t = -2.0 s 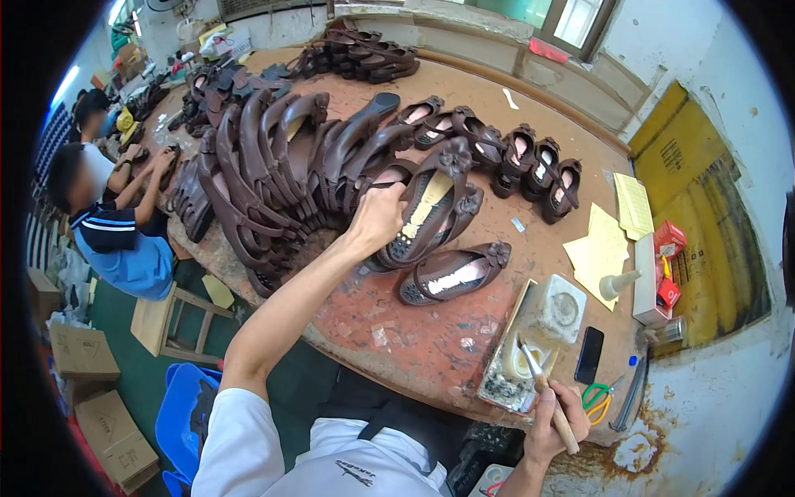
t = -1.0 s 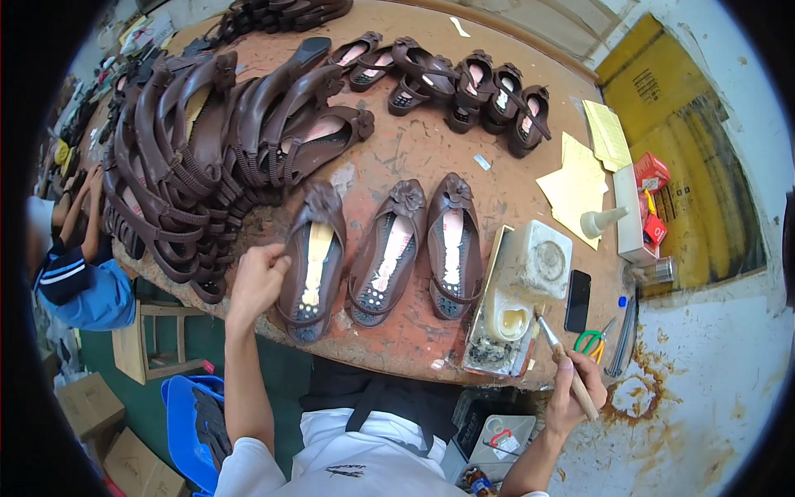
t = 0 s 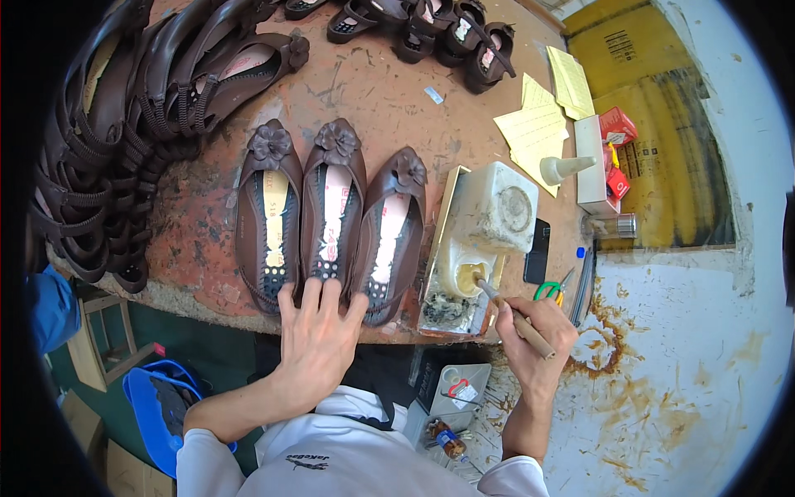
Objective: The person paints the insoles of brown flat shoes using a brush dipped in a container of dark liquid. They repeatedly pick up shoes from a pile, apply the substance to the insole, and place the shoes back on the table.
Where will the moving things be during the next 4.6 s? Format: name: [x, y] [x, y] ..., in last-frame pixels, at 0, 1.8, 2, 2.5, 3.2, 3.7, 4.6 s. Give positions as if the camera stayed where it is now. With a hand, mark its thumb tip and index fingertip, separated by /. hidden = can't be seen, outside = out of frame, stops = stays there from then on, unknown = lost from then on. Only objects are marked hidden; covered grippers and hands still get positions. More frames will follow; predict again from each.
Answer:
wooden-handled brush: [513, 317] [410, 274] [401, 346] [529, 314] [513, 334] [411, 311] [355, 260]
brown flat shoe, yellow insole: [271, 217] [270, 231] [270, 231] [270, 231] [267, 237] stops
brown flat shoe, pink insole: [333, 211] [337, 220] [337, 222] [335, 235] stops
brown flat shoe, pink insole: [390, 236] [392, 259] stops
left hand: [350, 323]/[353, 304] [365, 359]/[349, 292] [366, 360]/[350, 294] [362, 368]/[350, 312] [324, 357]/[291, 287] [330, 358]/[291, 287] [334, 359]/[296, 290]
right hand: [500, 312]/[504, 307] [406, 274]/[412, 254] [393, 355]/[394, 335] [514, 305]/[518, 295] [494, 324]/[498, 318] [396, 311]/[400, 294] [353, 253]/[349, 234]

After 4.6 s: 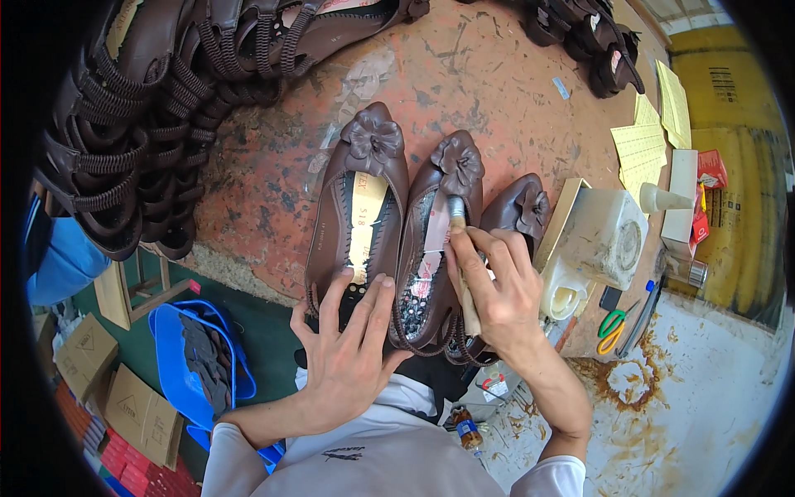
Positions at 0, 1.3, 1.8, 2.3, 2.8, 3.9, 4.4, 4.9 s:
wooden-handled brush: [463, 265] [596, 361] [604, 367] [431, 297] [426, 310] [623, 343] [620, 359] [631, 346]
brown flat shoe, yellow insole: [358, 221] [380, 236] [374, 240] [356, 229] [354, 222] [375, 233] [489, 84] [593, 24]
brown flat shoe, pink insole: [435, 242] [435, 242] [435, 242] [435, 242] [435, 242] [450, 217] [545, 79] [641, 34]
brown flat shoe, pink insole: [512, 230] [512, 230] [512, 230] [512, 230] [512, 230] [509, 278] [591, 152] [645, 109]
left hand: [405, 357]/[384, 282] [360, 338]/[368, 289] [370, 344]/[338, 271] [374, 345]/[341, 273] [375, 346]/[344, 276] [481, 303]/[438, 254] [532, 138]/[509, 139] [649, 75]/[638, 61]
right hand: [460, 254]/[465, 234] [586, 351]/[591, 347] [593, 357]/[597, 353] [409, 297]/[407, 276] [417, 296]/[406, 278] [629, 341]/[626, 327] [627, 355]/[625, 344] [636, 356]/[633, 344]

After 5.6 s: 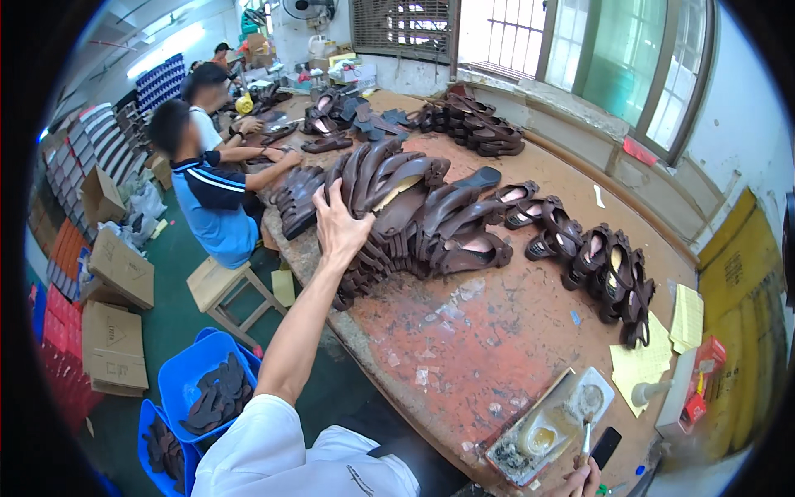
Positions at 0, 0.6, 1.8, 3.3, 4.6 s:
wooden-handled brush: [585, 450] [559, 489] [520, 428] [549, 466] [554, 468]
brown flat shoe, yellow insole: [397, 194] [460, 343] [522, 395] [511, 401] [511, 394]
brown flat shoe, pink insole: [385, 178] [461, 317] [488, 369] [480, 378] [480, 375]
brown flat shoe, pink insole: [370, 171] [452, 299] [468, 315] [460, 345] [457, 344]
brown flat shoe, pink insole: [355, 171] [435, 286] [429, 309] stops
brown flat shoe, pink insole: [338, 176] [407, 290] stops
left hand: [366, 213]/[334, 177] [432, 334]/[442, 316] [481, 337]/[467, 321] [443, 433]/[470, 427] [440, 458]/[472, 407]
right hand: [589, 468]/[587, 460] [564, 489]/[573, 480] [489, 431]/[515, 416] [545, 461]/[550, 459] [548, 463]/[554, 463]

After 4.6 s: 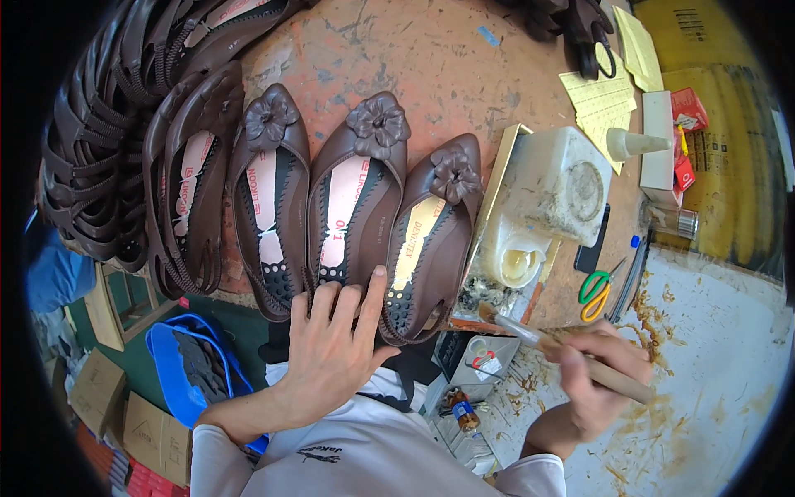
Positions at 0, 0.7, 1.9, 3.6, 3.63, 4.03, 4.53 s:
wooden-handled brush: [565, 353] [467, 305] [578, 313] [374, 339] [372, 320] [389, 249] [358, 305]
brown flat shoe, pink insole: [272, 203] [272, 203] [272, 203] [256, 207] [256, 207] [256, 207] [268, 207]
left hand: [389, 357]/[377, 274] [386, 352]/[378, 274] [365, 367]/[362, 301] [333, 351]/[321, 273] [334, 351]/[320, 272] [335, 350]/[321, 273] [313, 342]/[297, 269]
right hand: [552, 346]/[560, 339] [446, 312]/[446, 290] [565, 306]/[571, 298] [367, 338]/[353, 323] [370, 324]/[356, 308] [381, 248]/[374, 225] [358, 307]/[356, 280]

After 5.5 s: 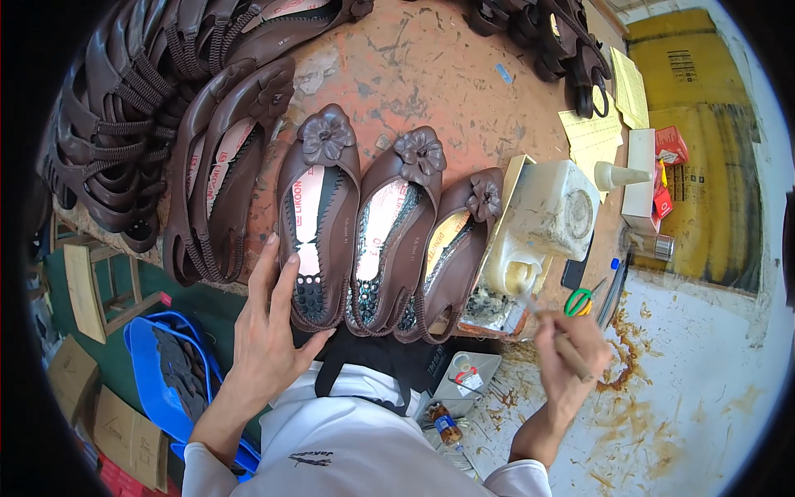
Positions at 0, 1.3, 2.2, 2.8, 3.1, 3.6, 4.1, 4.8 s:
wooden-handled brush: [556, 338] [355, 285] [514, 309] [576, 318] [580, 311] [572, 304] [534, 311] [537, 345]
brown flat shoe, yellow insole: [451, 255] [451, 255] [451, 255] [435, 252] [497, 48] outside stops
brown flat shoe, pink insole: [393, 231] [393, 231] [393, 231] [384, 206] outside outside stops
brown flat shoe, pink insole: [318, 217] [339, 215] [317, 209] [304, 200] outside outside stops
brown flat shoe, pink insole: [238, 168] [238, 168] [238, 168] [238, 168] [238, 168] [238, 168] [373, 189] [438, 252]
brown flat shoe, pink insole: [193, 168] [193, 168] [193, 168] [193, 168] [193, 168] [193, 168] [336, 257] [319, 200]
left hand: [322, 334]/[293, 256] [323, 342]/[294, 259] [369, 348]/[321, 260] [393, 271]/[377, 261] [455, 31]/[432, 29] [327, 9]/outside [319, 191]/[333, 158] outside
right hand: [551, 323]/[556, 319] [341, 278]/[327, 257] [484, 292]/[494, 277] [585, 314]/[582, 301] [589, 310]/[586, 296] [582, 295]/[572, 285] [541, 313]/[543, 298] [540, 342]/[543, 330]

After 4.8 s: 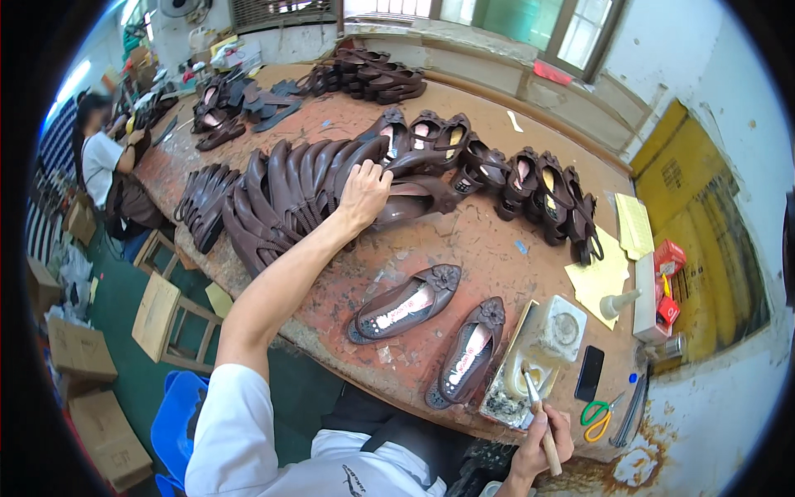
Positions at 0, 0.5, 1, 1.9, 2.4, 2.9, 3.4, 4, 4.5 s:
wooden-handled brush: [540, 420] [537, 424] [523, 417] [566, 412] [545, 407] [558, 410] [546, 415] [497, 392] [493, 399]
brown flat shoe, pink insole: [404, 304] [404, 304] [404, 304] [448, 329] [448, 314] [441, 325] stops
brown flat shoe, pink insole: [412, 200] [408, 270] [423, 258] [402, 312] [402, 306] [388, 321] stops
brown flat shoe, pink insole: [407, 164] [436, 210] [383, 250] [368, 237] stops
left hand: [381, 188]/[384, 180] [398, 202]/[399, 197] [418, 300]/[411, 285] [401, 410]/[446, 380] [422, 408]/[430, 390] [428, 432]/[445, 382] [431, 436]/[436, 377] [432, 431]/[442, 379] [430, 434]/[443, 379]
right hand: [542, 416]/[544, 409] [539, 422]/[541, 415] [521, 410]/[525, 403] [559, 406]/[565, 402] [536, 397]/[541, 392] [549, 404]/[552, 401] [545, 406]/[549, 405] [483, 392]/[485, 383] [480, 402]/[482, 388]

